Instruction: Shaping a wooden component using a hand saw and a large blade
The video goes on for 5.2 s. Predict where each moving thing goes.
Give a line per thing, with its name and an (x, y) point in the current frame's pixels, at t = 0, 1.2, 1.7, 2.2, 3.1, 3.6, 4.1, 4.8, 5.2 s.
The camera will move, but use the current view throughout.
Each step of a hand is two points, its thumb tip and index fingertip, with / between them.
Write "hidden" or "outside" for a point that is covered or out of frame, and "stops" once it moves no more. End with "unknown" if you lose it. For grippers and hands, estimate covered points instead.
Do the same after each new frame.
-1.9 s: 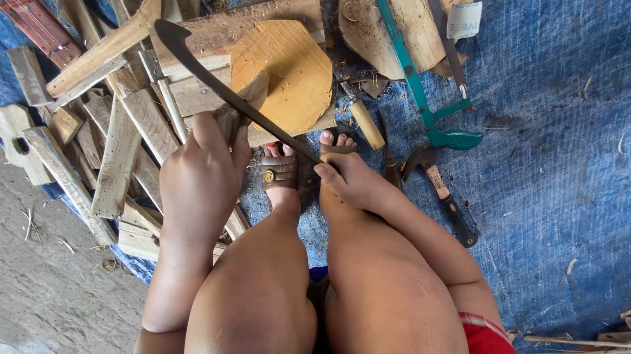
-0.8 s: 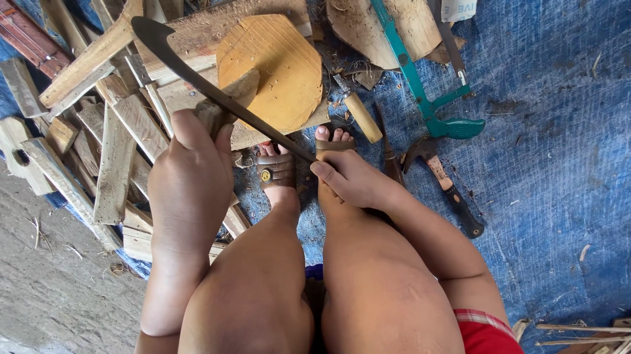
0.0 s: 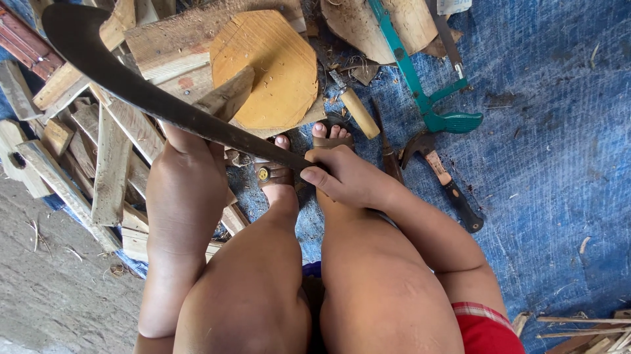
large dark hooked blade: (232, 136) (237, 119) (235, 124) (244, 131) (259, 123) (261, 121) (287, 104) (308, 77) (308, 87)
short tapered wooden piece: (222, 100) (220, 95) (226, 88) (228, 96) (236, 100) (239, 103) (238, 117) (243, 120) (247, 126)
left hand: (213, 141)/(180, 127) (216, 132)/(185, 140) (207, 139)/(184, 145) (209, 146)/(187, 152) (203, 145)/(191, 122) (201, 156)/(199, 133) (210, 172)/(201, 150) (225, 177)/(218, 151) (229, 179)/(230, 152)
right hand: (305, 170)/(324, 177) (300, 160)/(320, 173) (301, 164)/(323, 174) (311, 164)/(330, 174) (315, 159)/(338, 175) (315, 155)/(335, 170) (324, 135)/(334, 155) (330, 114)/(345, 99) (278, 125)/(271, 110)

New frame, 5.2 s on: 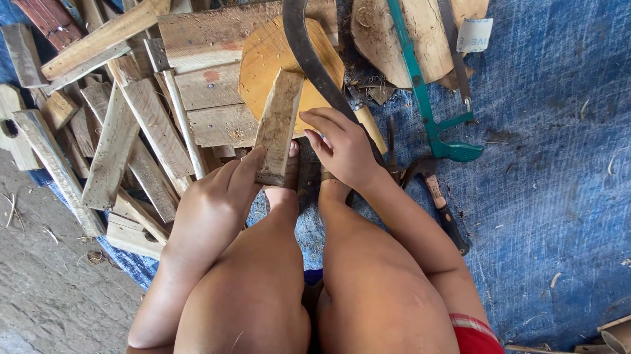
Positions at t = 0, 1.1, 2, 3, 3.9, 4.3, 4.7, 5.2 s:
short tapered wooden piece: (278, 126) (280, 125) (280, 125) (281, 130) (254, 144) stops
left hand: (251, 174)/(259, 148) (254, 176)/(262, 152) (251, 175)/(260, 150) (248, 177)/(253, 153) (232, 186)/(230, 154) (233, 184)/(234, 156) (228, 186)/(228, 157) (233, 184)/(236, 158)
right hand: (302, 129)/(299, 114) (299, 127)/(298, 129) (302, 123)/(304, 125) (290, 122)/(294, 144) (269, 132)/(280, 144) (274, 135)/(283, 141) (290, 135)/(289, 147) (274, 140)/(273, 151)

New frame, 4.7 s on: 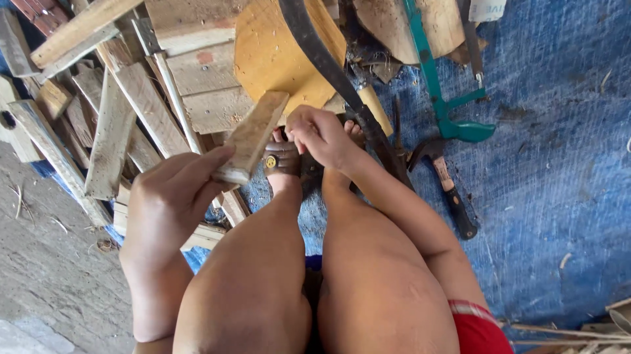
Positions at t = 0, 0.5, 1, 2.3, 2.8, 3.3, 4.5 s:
large dark hooked blade: (339, 84) (339, 84) (339, 84) (319, 82) (278, 141) (282, 122) (286, 112)
short tapered wooden piece: (252, 136) (255, 137) (262, 138) (244, 126) (253, 123) (255, 133) (249, 140)
left hand: (227, 178)/(225, 149) (232, 177)/(234, 149) (239, 179)/(242, 149) (235, 159)/(202, 149) (237, 167)/(213, 154) (238, 174)/(220, 164) (232, 179)/(217, 181)
right hand: (291, 123)/(290, 134) (274, 128)/(274, 139) (286, 130)/(297, 137) (350, 128)/(347, 130) (340, 165)/(344, 176) (334, 152)/(334, 159) (336, 143)/(336, 148)

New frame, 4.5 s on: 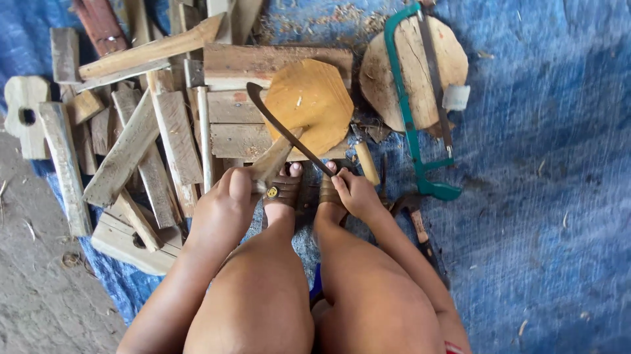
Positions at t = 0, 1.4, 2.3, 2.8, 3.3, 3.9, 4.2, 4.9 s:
large dark hooked blade: (299, 146) (333, 131) (332, 128) (331, 128) (333, 127) (330, 135) (327, 134) (298, 135)
short tapered wooden piece: (274, 157) (184, 123) stops
long weathered wooden slat: (150, 165) (150, 165) (150, 165) (163, 161) (75, 197) (212, 167) (232, 163) (232, 133)
wide pale grey plank: (123, 152) (128, 145) (96, 109) stops
left hand: (253, 188)/(242, 185) (103, 183)/(71, 188) (101, 196)/(90, 199) (192, 209)/(178, 211) (85, 238)/(64, 232) (189, 233)/(200, 224) (212, 224)/(204, 201) (218, 171)/(185, 157)
right hand: (336, 177)/(334, 184) (341, 160)/(352, 160) (340, 160)/(350, 167) (341, 160)/(349, 168) (345, 160)/(356, 160) (348, 178)/(357, 170) (350, 176)/(354, 171) (341, 177)/(332, 186)

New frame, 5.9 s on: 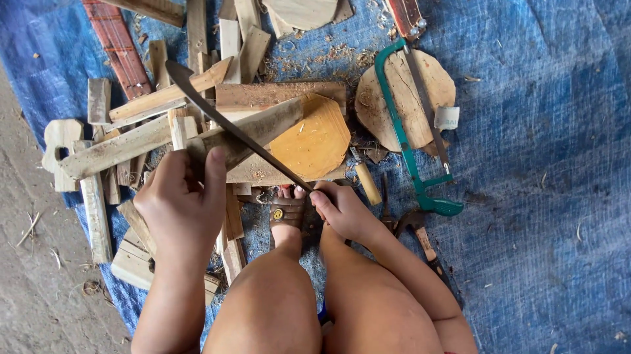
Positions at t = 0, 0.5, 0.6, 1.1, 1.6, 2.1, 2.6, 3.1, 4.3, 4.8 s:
large dark hooked blade: (261, 152) (263, 153) (264, 149) (287, 143) (302, 140) (314, 132) (311, 129) (313, 132) (307, 136) (311, 139)
long weathered wooden slat: (248, 133) (248, 129) (247, 130) (247, 137) (242, 137) (240, 138) (240, 137) (234, 140) (206, 150) (202, 149)
left hand: (216, 150)/(203, 172) (201, 146)/(189, 176) (205, 149)/(191, 180) (201, 159)/(191, 194) (198, 159)/(189, 194) (190, 159)/(185, 189) (192, 157)/(181, 193) (181, 161)/(169, 195) (135, 184)/(145, 197) (132, 190)/(126, 190)
right hand: (315, 190)/(314, 205) (315, 188)/(312, 201) (315, 186)/(316, 199) (317, 176)/(326, 195) (322, 166)/(325, 188) (331, 160)/(334, 184) (329, 162)/(332, 185) (333, 164)/(333, 185) (328, 168)/(333, 178) (333, 169)/(335, 183)

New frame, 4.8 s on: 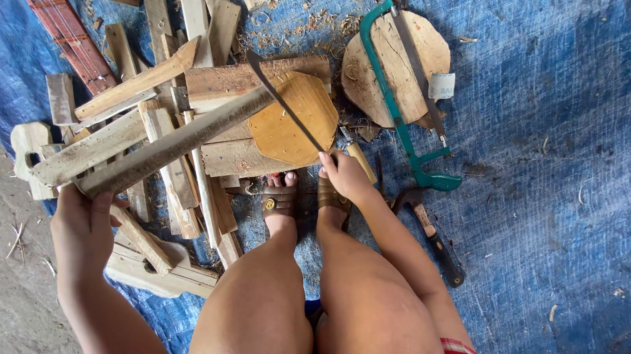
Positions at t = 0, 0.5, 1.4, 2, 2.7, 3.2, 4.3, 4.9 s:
large dark hooked blade: (296, 121) (291, 127) (262, 132) (264, 143) (293, 126) (298, 120) (303, 115) (291, 132)
long weathered wooden slat: (177, 143) (197, 145) (219, 127) (225, 143) (233, 139) (235, 138) (232, 140) (214, 134)
left hand: (103, 196)/(97, 197) (128, 203)/(106, 186) (156, 184)/(137, 167) (171, 201)/(154, 186) (182, 190)/(162, 174) (186, 187)/(166, 169) (187, 187)/(167, 170) (161, 183)/(132, 168)
right hand: (322, 153)/(326, 167) (321, 161)/(326, 173) (308, 168)/(315, 177) (315, 181)/(325, 188) (328, 166)/(329, 182) (325, 158)/(328, 177) (326, 150)/(328, 173) (312, 161)/(312, 178)

